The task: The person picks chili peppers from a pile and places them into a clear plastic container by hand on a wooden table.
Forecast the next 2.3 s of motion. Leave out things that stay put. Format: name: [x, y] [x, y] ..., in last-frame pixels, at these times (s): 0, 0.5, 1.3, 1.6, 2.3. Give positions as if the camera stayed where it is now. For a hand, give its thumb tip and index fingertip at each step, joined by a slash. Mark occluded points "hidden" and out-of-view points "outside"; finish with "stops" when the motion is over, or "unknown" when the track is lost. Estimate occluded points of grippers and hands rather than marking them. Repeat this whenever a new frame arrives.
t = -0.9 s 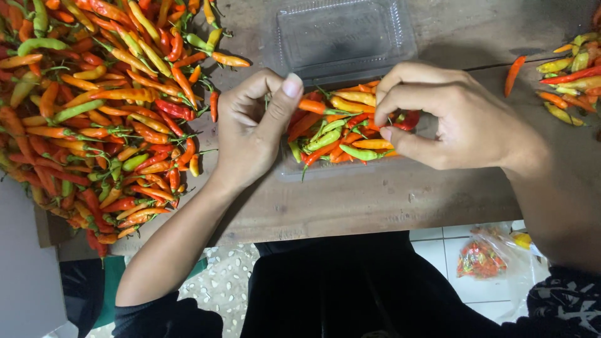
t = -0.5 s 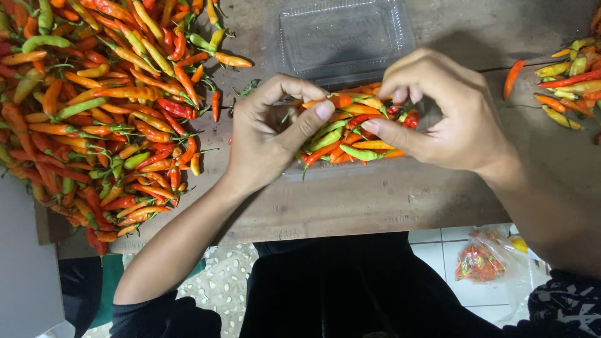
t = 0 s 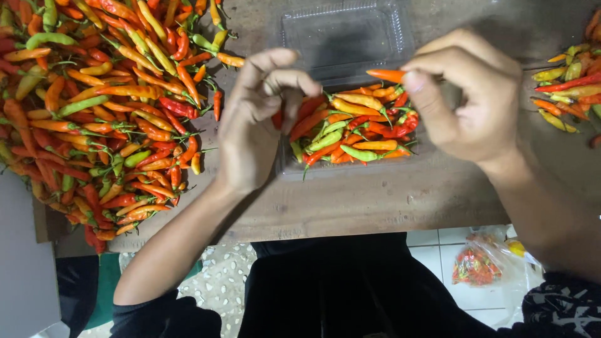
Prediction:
orange chili pepper: [389, 76] [394, 97] [387, 92] stops
red chili pepper with green stem: [278, 119] [325, 122] hidden hidden hidden
left hand: [273, 100]/[292, 64] [342, 126]/[332, 70] [329, 130]/[331, 125] [350, 154]/[359, 89] [339, 130]/[334, 67]
right hand: [408, 69]/[405, 73] [386, 96]/[373, 90] [423, 48]/[464, 76] [388, 100]/[406, 45] [384, 103]/[384, 39]

